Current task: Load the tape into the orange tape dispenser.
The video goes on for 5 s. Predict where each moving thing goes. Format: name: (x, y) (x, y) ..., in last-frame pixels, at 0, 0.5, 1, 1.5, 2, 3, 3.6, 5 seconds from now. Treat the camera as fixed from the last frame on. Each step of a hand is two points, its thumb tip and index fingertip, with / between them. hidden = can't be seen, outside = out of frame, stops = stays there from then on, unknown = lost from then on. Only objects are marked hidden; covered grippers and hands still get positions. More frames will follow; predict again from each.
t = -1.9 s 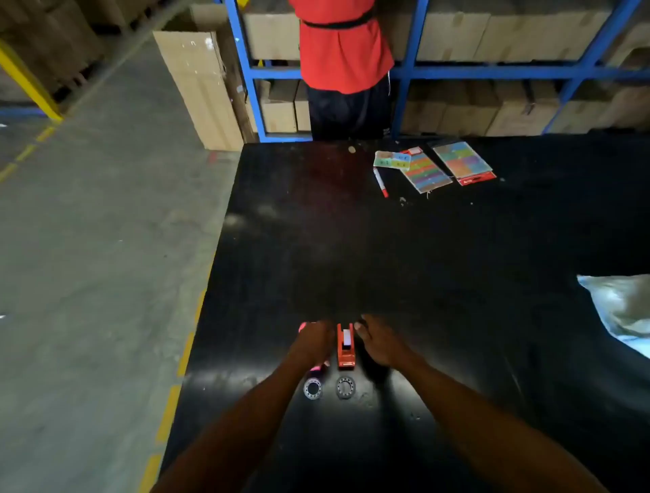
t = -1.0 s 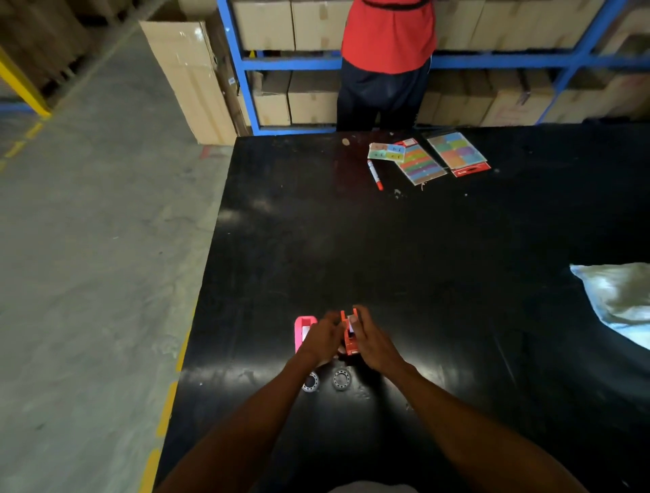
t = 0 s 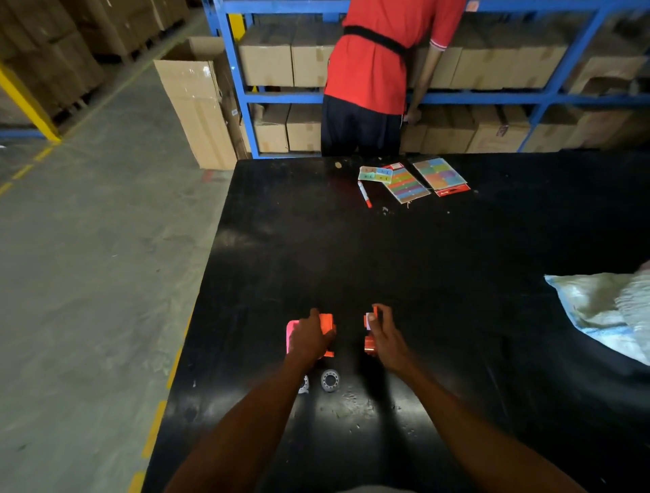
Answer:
orange tape dispenser: (372, 332) (369, 329) (367, 333) (376, 339) (383, 341) (387, 340) (378, 352) (353, 361)
clear tape roll: (330, 380) (330, 380) (330, 380) (330, 380) (330, 380) hidden (336, 381) (346, 341)
white empty tape core: (368, 321) (365, 323) (364, 326) (371, 327) (367, 327) (368, 381) stops
left hand: (335, 330)/(318, 319) (331, 328)/(324, 320) (334, 331)/(325, 317) (370, 336)/(372, 320) (367, 334)/(366, 323) (373, 384)/(370, 365) (343, 385)/(336, 360) (350, 349)/(352, 340)
right hand: (369, 314)/(368, 309) (368, 314)/(367, 310) (369, 316)/(363, 314) (380, 322)/(373, 312) (388, 324)/(381, 314) (391, 326)/(385, 317) (380, 335)/(372, 329) (355, 338)/(344, 335)

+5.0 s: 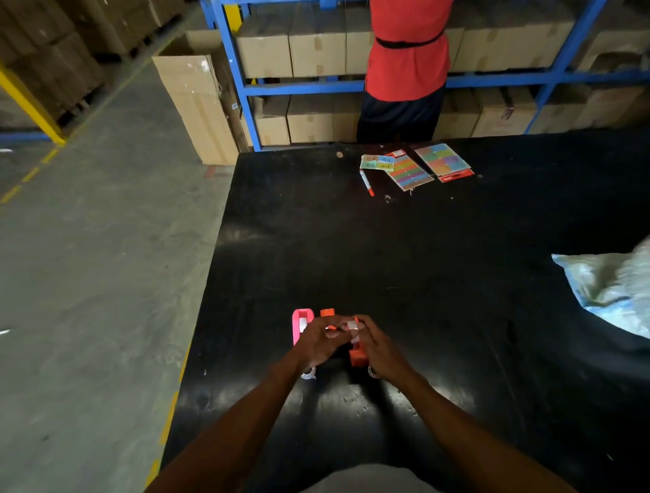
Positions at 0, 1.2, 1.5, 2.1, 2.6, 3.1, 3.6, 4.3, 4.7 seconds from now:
orange tape dispenser: (357, 346) (370, 320) (366, 315) (353, 316) (350, 323) (345, 318) (335, 312) (331, 316) (326, 313)
orange dispenser side cover: (327, 319) (354, 316) (356, 312) (346, 315) (343, 322) (338, 317) (327, 311) (323, 314) (319, 313)
clear tape roll: (350, 326) (369, 306) (367, 303) (352, 305) (349, 312) (344, 306) (332, 300) (328, 303) (325, 300)
left hand: (354, 334)/(356, 325) (361, 315)/(353, 311) (360, 309)/(356, 296) (355, 310)/(350, 298) (348, 317)/(344, 304) (344, 309)/(350, 307) (332, 298)/(347, 300) (319, 294)/(336, 307) (313, 294)/(330, 304)
right hand: (358, 324)/(348, 321) (373, 303)/(367, 302) (371, 298)/(364, 296) (358, 297)/(349, 293) (362, 307)/(356, 293) (350, 311)/(347, 297) (336, 302)/(333, 290) (331, 292)/(329, 293) (331, 288)/(330, 291)

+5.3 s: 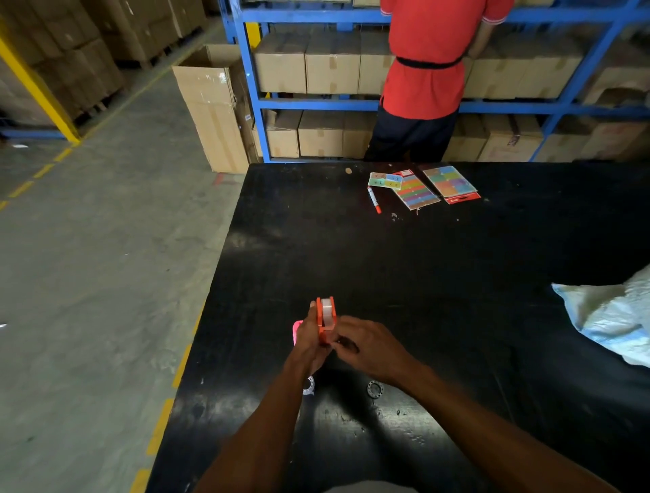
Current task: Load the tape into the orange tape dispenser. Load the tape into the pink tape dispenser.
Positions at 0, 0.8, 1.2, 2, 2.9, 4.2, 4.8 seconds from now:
orange tape dispenser: (326, 320) (338, 315) (341, 322) (351, 342) (352, 334) stops
orange dispenser side cover: (320, 319) (331, 314) (334, 320) (345, 341) (345, 331) stops
clear tape roll: (327, 310) (338, 305) (340, 312) (351, 334) stops
left hand: (317, 304)/(329, 317) (326, 291)/(353, 308) (331, 297)/(362, 320) (353, 343)/(359, 338) (340, 340)/(349, 330) (297, 343)/(298, 320) (298, 343)/(298, 321)
right hand: (333, 344)/(332, 343) (357, 314)/(352, 318) (349, 323)/(349, 317) (354, 341)/(353, 343) (371, 339)/(367, 341) (308, 339)/(305, 325) (305, 341)/(307, 334)

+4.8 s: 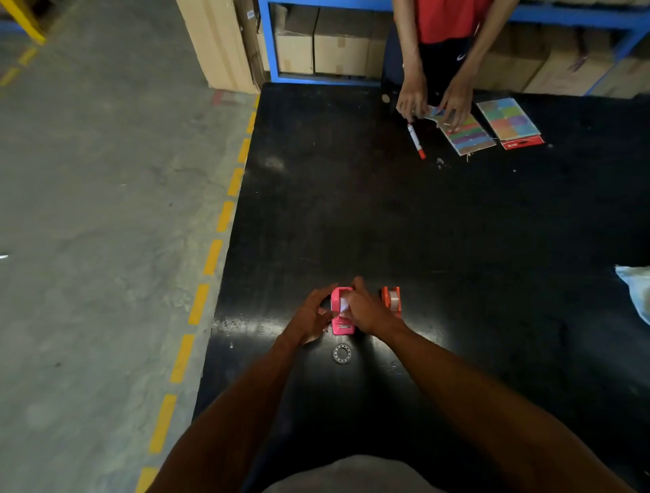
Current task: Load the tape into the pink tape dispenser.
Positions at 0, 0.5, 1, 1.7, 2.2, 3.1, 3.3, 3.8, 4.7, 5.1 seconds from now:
clear tape roll: (342, 353) (342, 353) (342, 353) (342, 353) (342, 353) (347, 337) (350, 327) (346, 325) stops
white empty tape core: (344, 305) (345, 302) (343, 304) (350, 323) (366, 361) stops
left hand: (336, 315)/(334, 288) (337, 312)/(334, 287) (336, 306)/(339, 300) (345, 330)/(344, 322) (331, 335)/(330, 327) (326, 334)/(326, 327) (338, 334)/(339, 325) (337, 333)/(337, 326) (333, 330)/(337, 326) (332, 328)/(335, 324)
right hand: (341, 311)/(342, 302) (345, 310)/(346, 304) (342, 312)/(340, 293) (353, 329)/(356, 328) (361, 375)/(367, 350) (345, 352)/(351, 339) (348, 341)/(352, 326) (342, 341)/(349, 322) (342, 344)/(341, 321) (342, 339)/(340, 317)

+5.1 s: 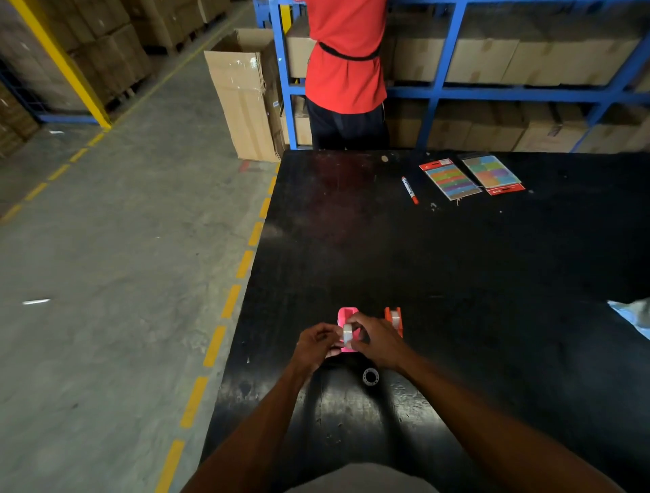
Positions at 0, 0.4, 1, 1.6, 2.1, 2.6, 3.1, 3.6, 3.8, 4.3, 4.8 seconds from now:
clear tape roll: (348, 333) (349, 333) (353, 324) stops
left hand: (339, 336)/(342, 334) (342, 337)/(344, 334) (334, 332)/(334, 326) (343, 328)/(338, 310) stops
right hand: (347, 345)/(345, 326) (348, 342)/(346, 325) (351, 332)/(351, 313) (348, 327)/(349, 312) (350, 327)/(350, 313) (349, 321)/(351, 309) (354, 324)/(353, 317) (351, 318)/(350, 315) (347, 328)/(349, 316) (351, 318)/(353, 322) (352, 338)/(354, 334)

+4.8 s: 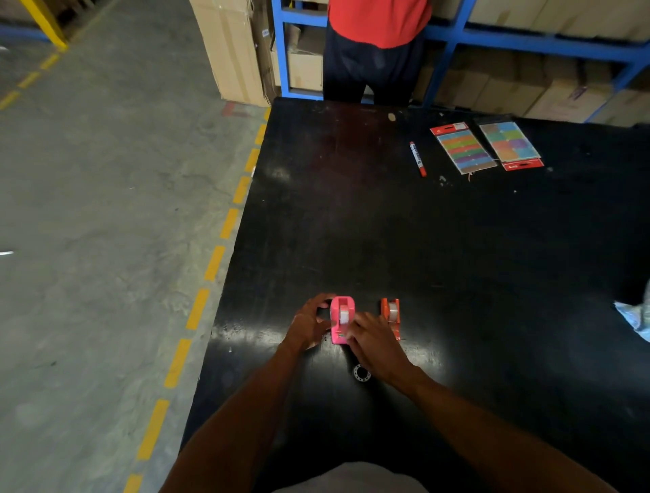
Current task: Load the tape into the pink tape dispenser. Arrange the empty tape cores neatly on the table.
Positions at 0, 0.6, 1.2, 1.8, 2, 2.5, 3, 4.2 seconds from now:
white empty tape core: (410, 375) (410, 375) (410, 375) (410, 375) (410, 375) (413, 375) (411, 391) (317, 322)
white empty tape core: (362, 373) hidden hidden hidden hidden (362, 372) (361, 378) (300, 317)
left hand: (333, 326)/(332, 301) (338, 324)/(334, 300) (335, 324)/(333, 300) (336, 323)/(335, 299) (339, 322)/(331, 293) (370, 386)/(368, 365) (366, 389)/(372, 381) (298, 325)/(302, 313)
right hand: (346, 336)/(347, 329) (346, 351)/(347, 342) (346, 350)/(346, 342) (348, 351)/(348, 347) (351, 354)/(349, 348) (410, 385)/(412, 370) (411, 400)/(408, 383) (322, 321)/(319, 309)

